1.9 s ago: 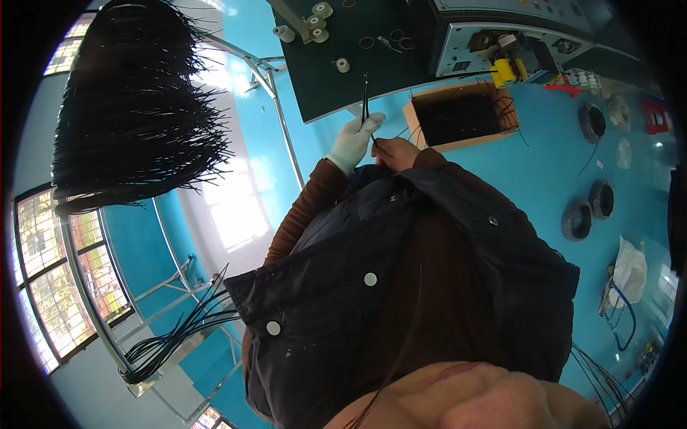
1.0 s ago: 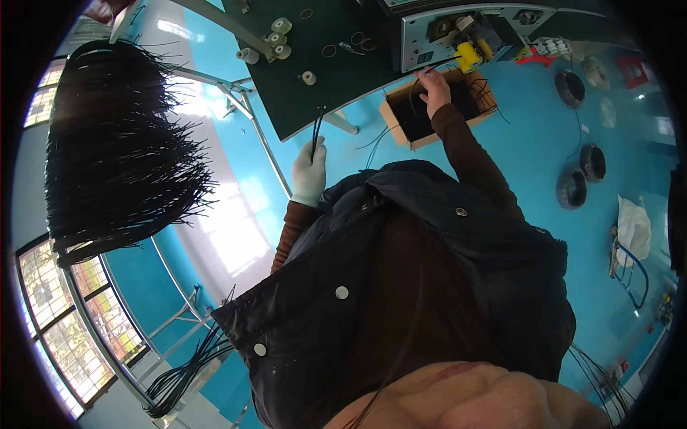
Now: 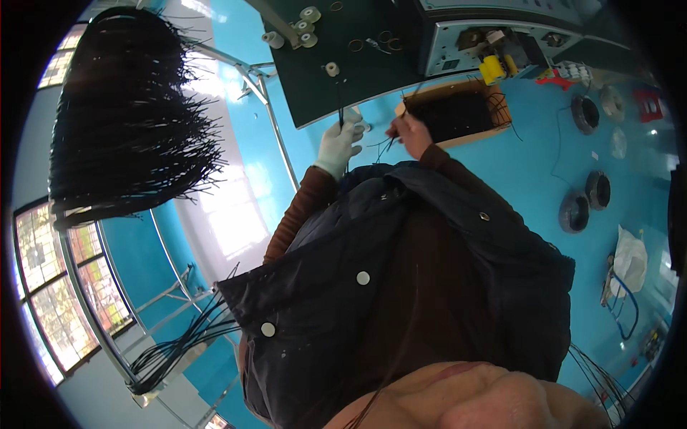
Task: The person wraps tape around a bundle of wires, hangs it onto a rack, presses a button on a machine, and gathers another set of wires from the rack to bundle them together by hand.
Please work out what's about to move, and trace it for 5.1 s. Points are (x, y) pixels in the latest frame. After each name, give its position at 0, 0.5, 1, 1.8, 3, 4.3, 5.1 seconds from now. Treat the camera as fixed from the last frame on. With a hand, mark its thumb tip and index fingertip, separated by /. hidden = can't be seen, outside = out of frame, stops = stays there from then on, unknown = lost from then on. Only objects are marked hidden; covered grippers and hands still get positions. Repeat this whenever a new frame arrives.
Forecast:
bundle of black wires: (341, 120) (347, 120) (338, 137) (340, 137) (324, 133) (335, 132) (340, 129)
black wire: (397, 127) (361, 132) hidden hidden hidden hidden hidden
black wire: hidden hidden (439, 77) (437, 92) hidden hidden hidden
black wire: hidden hidden hidden hidden hidden (426, 99) (362, 146)
left hand: (350, 121)/(360, 120) (354, 121)/(368, 127) (350, 140)/(358, 144) (354, 142)/(367, 147) (338, 128)/(351, 126) (352, 135)/(366, 138) (353, 125)/(368, 125)
right hand: (397, 121)/(394, 127) (367, 158)/(370, 156) (440, 85)/(439, 80) (446, 78)/(436, 80) (419, 106)/(422, 102) (432, 89)/(424, 94) (370, 161)/(371, 157)

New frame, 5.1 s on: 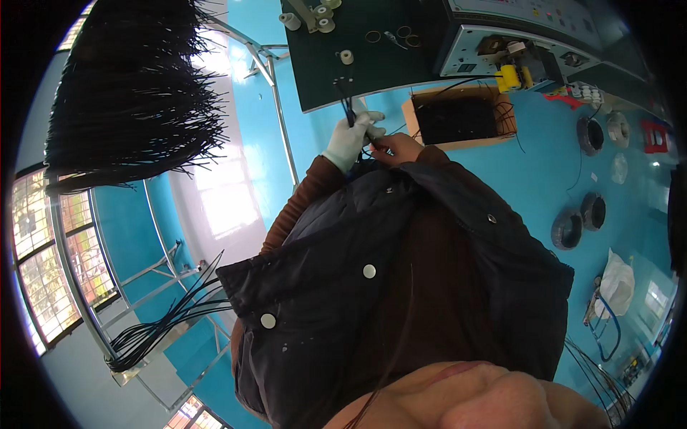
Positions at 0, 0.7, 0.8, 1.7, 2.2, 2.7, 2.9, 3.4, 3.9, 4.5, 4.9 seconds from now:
black wire: hidden (445, 83) (444, 85) (422, 111) (375, 131) hidden hidden hidden hidden hidden hidden
black wire: hidden hidden hidden hidden hidden (447, 92) (437, 90) (428, 97) (414, 119) (368, 145) hidden
left hand: (364, 114)/(379, 116) (372, 136)/(378, 148) (371, 136)/(375, 149) (369, 125)/(379, 129) (378, 117)/(385, 127) (361, 125)/(371, 138) (370, 129)/(377, 136) (370, 129)/(381, 136) (368, 121)/(380, 126) (365, 112)/(379, 111) (360, 117)/(371, 112)
right hand: (375, 152)/(376, 148) (455, 79)/(448, 76) (455, 78)/(448, 75) (420, 102)/(412, 108) (373, 145)/(375, 147) (447, 91)/(443, 83) (448, 84)/(440, 79) (432, 92)/(423, 96) (415, 112)/(409, 120) (380, 152)/(386, 151) (433, 117)/(435, 108)

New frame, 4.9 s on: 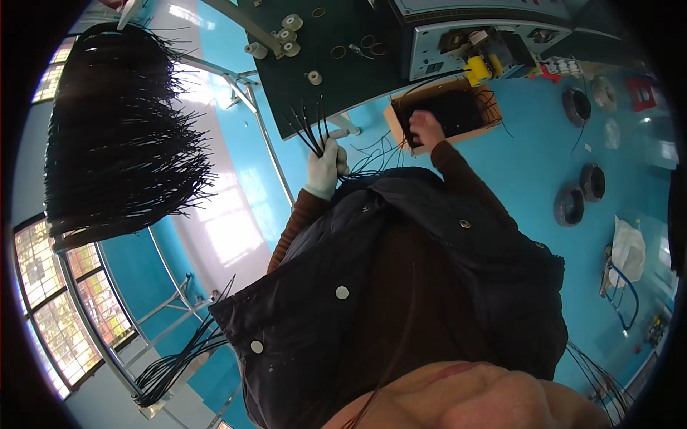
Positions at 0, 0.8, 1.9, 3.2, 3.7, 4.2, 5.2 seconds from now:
bundle of black wires: (319, 146) (331, 143) (331, 140) (338, 149) (334, 140) (330, 137) (330, 148)
black wire: hidden (411, 103) (356, 161) hidden hidden hidden hidden
black wire: hidden hidden hidden (423, 95) (377, 151) (349, 147) hidden
left hand: (333, 140)/(344, 133) (348, 144)/(360, 142) (345, 138)/(358, 134) (353, 149)/(366, 150) (348, 138)/(358, 135) (345, 136)/(360, 142) (350, 151)/(364, 159)
right hand: (409, 123)/(411, 113) (415, 92)/(404, 97) (360, 173)/(363, 171) (432, 82)/(421, 83) (376, 144)/(375, 147) (355, 161)/(353, 157) (429, 77)/(420, 80)

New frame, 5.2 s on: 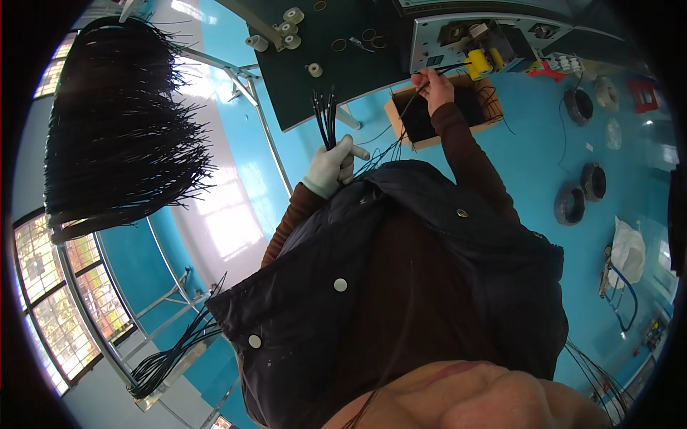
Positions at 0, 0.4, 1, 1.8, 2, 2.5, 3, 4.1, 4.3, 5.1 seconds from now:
bundle of black wires: (330, 137) (333, 136) (339, 127) (326, 138) (329, 139) (331, 135) (334, 132) (339, 134) stops
black wire: (422, 82) (425, 91) (359, 134) hidden hidden hidden hidden hidden hidden hidden
black wire: hidden hidden hidden (427, 80) (417, 78) (415, 82) (386, 133) hidden hidden hidden
black wire: hidden hidden hidden hidden hidden hidden hidden (424, 74) (417, 83) (408, 103)
left hand: (350, 140)/(364, 149) (352, 138)/(367, 137) (355, 126)/(368, 128) (341, 133)/(358, 143) (346, 134)/(365, 139) (350, 131)/(367, 138) (352, 130)/(364, 123) (357, 135)/(369, 137) (357, 137)/(369, 139) (358, 134)/(371, 132)
right hand: (431, 70)/(422, 73) (434, 75)/(422, 78) (361, 146)/(363, 148) (432, 76)/(430, 68) (430, 74)/(422, 69) (430, 73)/(419, 74) (386, 124)/(384, 127) (430, 77)/(426, 70) (426, 74)/(417, 72) (412, 91)/(402, 96)

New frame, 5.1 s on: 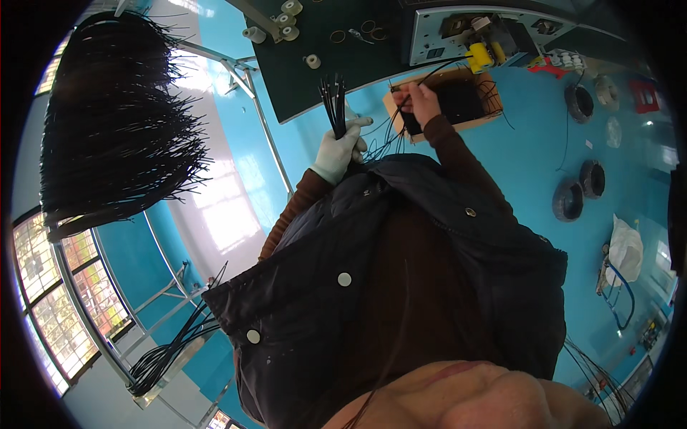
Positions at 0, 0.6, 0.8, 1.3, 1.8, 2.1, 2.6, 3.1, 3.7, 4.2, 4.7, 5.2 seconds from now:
bundle of black wires: (338, 125) (333, 129) (325, 131) (337, 133) (346, 131) (345, 130) (328, 128) (314, 121) (317, 128) (322, 128) (324, 122) (334, 123)
black wire: (407, 95) (356, 140) hidden hidden hidden hidden hidden hidden hidden hidden hidden hidden
black wire: hidden hidden hidden (417, 72) (408, 78) (414, 91) (366, 137) hidden hidden hidden hidden hidden
black wire: hidden hidden hidden hidden hidden hidden hidden hidden (429, 71) (422, 79) (388, 121) (365, 134)
left hand: (356, 127)/(370, 125) (348, 125)/(360, 119) (344, 127)/(358, 125) (356, 127)/(360, 147) (363, 133)/(371, 149) (360, 132)/(372, 142) (344, 122)/(355, 118) (329, 111)/(344, 108) (339, 124)/(360, 126) (345, 125)/(365, 124) (343, 117)/(358, 113) (350, 116)/(361, 114)
right hand: (411, 84)/(401, 89) (362, 155)/(366, 153) (375, 146)/(376, 144) (429, 67)/(423, 61) (419, 69)/(408, 72) (420, 78)/(413, 82) (371, 149)/(376, 147) (346, 163)/(349, 148) (425, 77)/(430, 70) (431, 69)/(422, 70) (387, 117)/(383, 118) (370, 143)/(370, 140)

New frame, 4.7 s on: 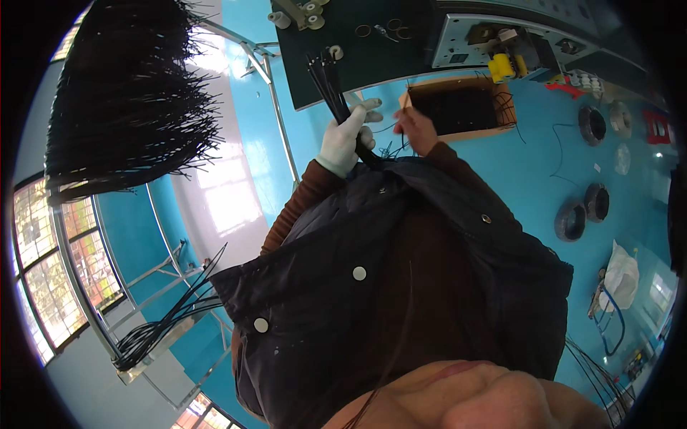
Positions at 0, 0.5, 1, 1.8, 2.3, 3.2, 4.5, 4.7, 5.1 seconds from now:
bundle of black wires: (341, 112) (351, 113) (352, 131) (338, 128) (337, 119) (340, 132) (350, 125) (352, 124) (356, 127)
black wire: (404, 118) (381, 128) hidden hidden hidden hidden hidden hidden hidden
black wire: hidden hidden hidden (448, 91) (411, 115) hidden hidden hidden hidden
black wire: hidden hidden hidden hidden hidden (454, 69) (427, 118) (405, 146) (382, 151)
left hand: (361, 108)/(376, 107) (368, 109)/(379, 108) (378, 131)/(386, 136) (359, 130)/(372, 123) (356, 121)/(375, 119) (367, 148)/(376, 135) (371, 130)/(387, 125) (368, 121)/(387, 119) (368, 127)/(387, 124)
right hand: (403, 114)/(399, 115) (385, 137)/(385, 135) (439, 88)/(442, 82) (463, 73)/(455, 71) (407, 115)/(404, 118) (461, 76)/(462, 72) (424, 121)/(421, 123) (406, 160)/(412, 159) (396, 165)/(403, 162)

